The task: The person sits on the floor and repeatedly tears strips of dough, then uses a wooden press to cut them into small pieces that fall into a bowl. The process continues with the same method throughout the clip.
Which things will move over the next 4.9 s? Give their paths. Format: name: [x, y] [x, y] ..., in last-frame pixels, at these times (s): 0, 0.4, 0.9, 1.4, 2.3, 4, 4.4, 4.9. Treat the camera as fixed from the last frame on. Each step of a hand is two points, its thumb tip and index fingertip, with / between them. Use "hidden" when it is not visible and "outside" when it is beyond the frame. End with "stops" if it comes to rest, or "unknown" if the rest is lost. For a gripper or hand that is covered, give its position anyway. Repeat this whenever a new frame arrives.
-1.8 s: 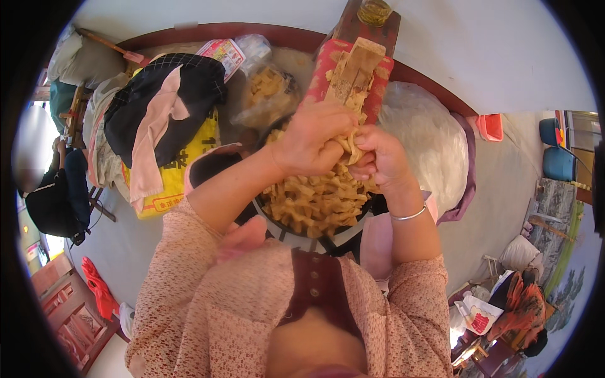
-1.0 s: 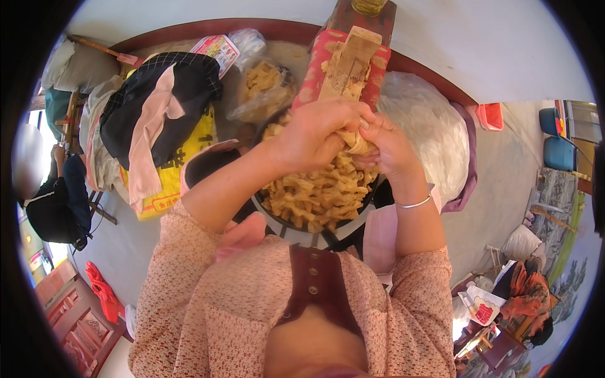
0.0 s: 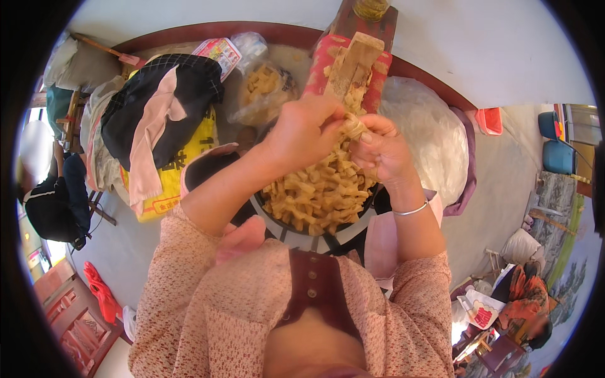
long tan dough strip: [353, 128] [355, 128] [353, 130] [353, 97] [371, 96] [343, 120] [350, 123] [349, 128]
left hand: [337, 123]/[337, 114] [352, 137]/[330, 145] [335, 135]/[312, 146] [335, 101]/[331, 97] [331, 106]/[323, 98] [333, 114]/[336, 112] [337, 112]/[324, 108] [345, 132]/[317, 137]
right hand: [366, 137]/[353, 122] [370, 136]/[358, 124] [375, 138]/[374, 141] [371, 104]/[374, 110] [378, 92]/[380, 101] [343, 131]/[342, 130] [359, 128]/[347, 124] [359, 138]/[348, 127]

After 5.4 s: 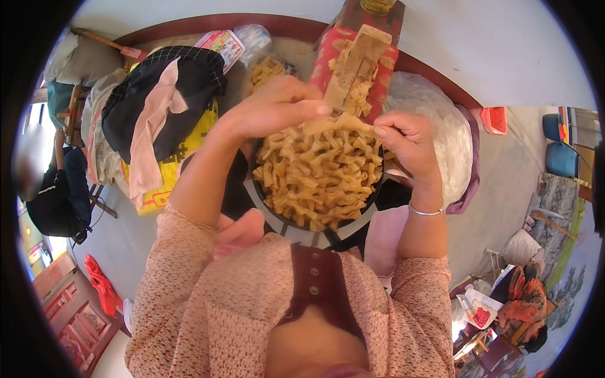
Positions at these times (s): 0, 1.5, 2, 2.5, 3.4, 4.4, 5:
long tan dough strip: [350, 123] [349, 107] [358, 121] [368, 135] [355, 110] [358, 110] [362, 110]
left hand: [327, 119]/[310, 124] [322, 47]/[340, 68] [375, 116]/[385, 96] [362, 125]/[365, 117] [341, 105]/[341, 97] [353, 117]/[337, 125] [350, 114]/[343, 118]
right hand: [373, 131]/[375, 134] [359, 104]/[352, 115] [365, 104]/[362, 91] [379, 114]/[363, 120] [370, 105]/[361, 106] [364, 113]/[362, 115] [351, 121]/[362, 112]

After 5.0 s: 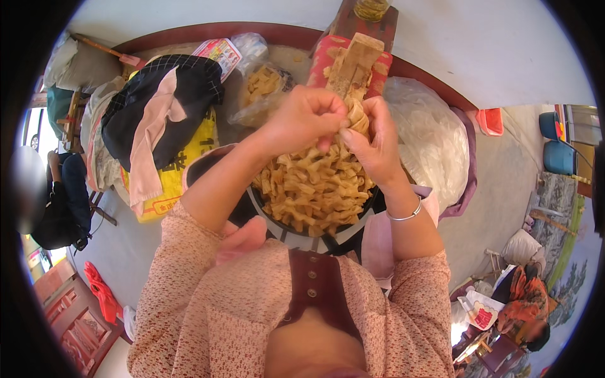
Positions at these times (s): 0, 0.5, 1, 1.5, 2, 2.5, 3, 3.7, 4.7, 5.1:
long tan dough strip: [356, 116] [351, 122] [354, 129] [350, 126] [352, 132] [355, 133] [360, 150] [364, 150] [353, 142] [349, 90]
left hand: [345, 121]/[338, 125] [338, 115]/[345, 108] [344, 120]/[347, 117] [331, 127]/[335, 122] [344, 120]/[339, 118] [352, 136]/[354, 133] [350, 155]/[346, 151] [366, 164]/[338, 156] [346, 154]/[339, 138] [334, 94]/[330, 87]
right hand: [346, 128]/[357, 118] [369, 116]/[370, 116] [354, 122]/[359, 123] [353, 138]/[355, 121] [367, 134]/[354, 130] [372, 122]/[370, 127] [370, 156]/[370, 144] [371, 146]/[372, 142] [354, 140]/[357, 145] [368, 96]/[369, 102]

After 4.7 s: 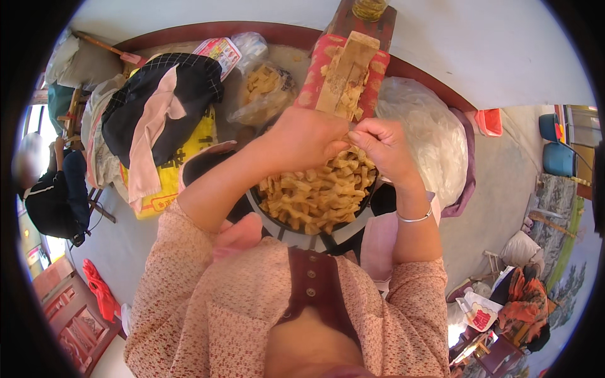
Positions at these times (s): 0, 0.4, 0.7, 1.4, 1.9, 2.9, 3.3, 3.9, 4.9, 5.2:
long tan dough strip: [350, 139] [346, 88] [344, 82] [325, 103] [349, 105] [346, 118] [348, 119] [342, 134] [338, 113] [323, 106]
left hand: [343, 151]/[336, 135] [332, 92]/[328, 86] [333, 85]/[325, 80] [278, 36]/[305, 50] [345, 113]/[363, 94] [324, 109]/[320, 106] [340, 120]/[317, 129] [339, 144]/[330, 124] [343, 118]/[336, 122] [295, 54]/[319, 67]
right hand: [351, 137]/[354, 142] [365, 94]/[366, 100] [359, 84]/[363, 90] [339, 106]/[337, 123] [335, 116]/[341, 108] [363, 120]/[354, 115] [358, 115]/[350, 113] [354, 131]/[355, 136] [350, 100]/[349, 118] [333, 114]/[329, 128]

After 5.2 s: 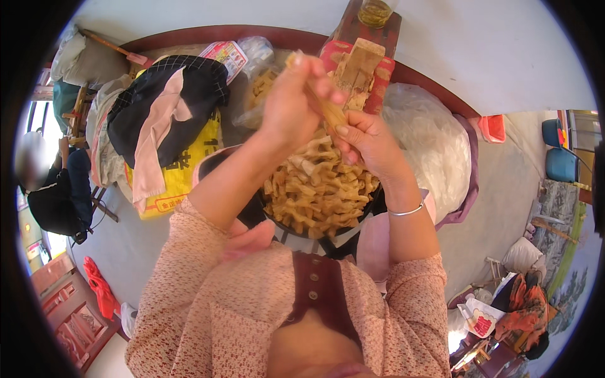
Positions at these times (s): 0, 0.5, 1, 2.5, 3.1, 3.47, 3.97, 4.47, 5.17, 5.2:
long tan dough strip: [330, 112] [349, 126] [349, 141] [354, 131] [354, 115] [354, 85] [338, 109] [312, 110] [346, 142] [347, 143]
left hand: [303, 60]/[326, 74] [354, 124]/[365, 101] [340, 124]/[345, 121] [343, 129]/[321, 131] [342, 116]/[336, 108] [337, 85]/[335, 78] [353, 113]/[356, 106] [230, 53]/[267, 64] [332, 126]/[338, 122] [331, 128]/[336, 124]
right hand: [339, 120]/[335, 134] [341, 131]/[339, 115] [355, 130]/[351, 136] [373, 136]/[373, 141] [369, 119]/[372, 125] [368, 87]/[371, 90] [346, 107]/[340, 121] [355, 134]/[342, 141] stops

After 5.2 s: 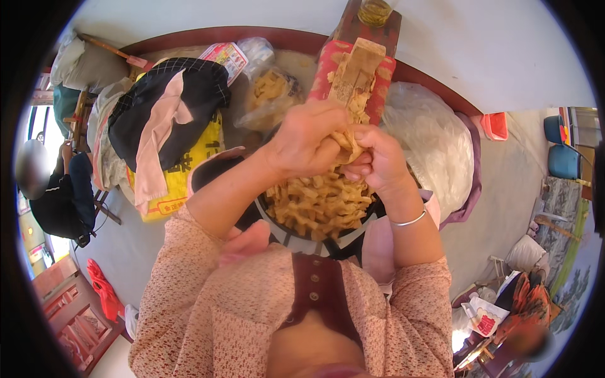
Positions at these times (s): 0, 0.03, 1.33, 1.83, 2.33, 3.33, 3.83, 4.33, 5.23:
long tan dough strip: [347, 145] [347, 145] [352, 133] [361, 132] [353, 142] [345, 145] [352, 88] [358, 103] [356, 110]
left hand: [332, 129]/[338, 124] [331, 131]/[336, 127] [336, 117]/[336, 114] [346, 140]/[345, 132] [343, 143]/[337, 148] [343, 151]/[332, 135] [339, 91]/[336, 87] [342, 123]/[335, 116] [325, 102]/[341, 84]
right hand: [359, 135]/[347, 143] [357, 136]/[347, 143] [361, 125]/[359, 131] [374, 130]/[363, 129] [367, 149]/[359, 138] [361, 146]/[362, 149] [370, 91]/[371, 99] [366, 98]/[369, 115] [351, 137]/[338, 113]

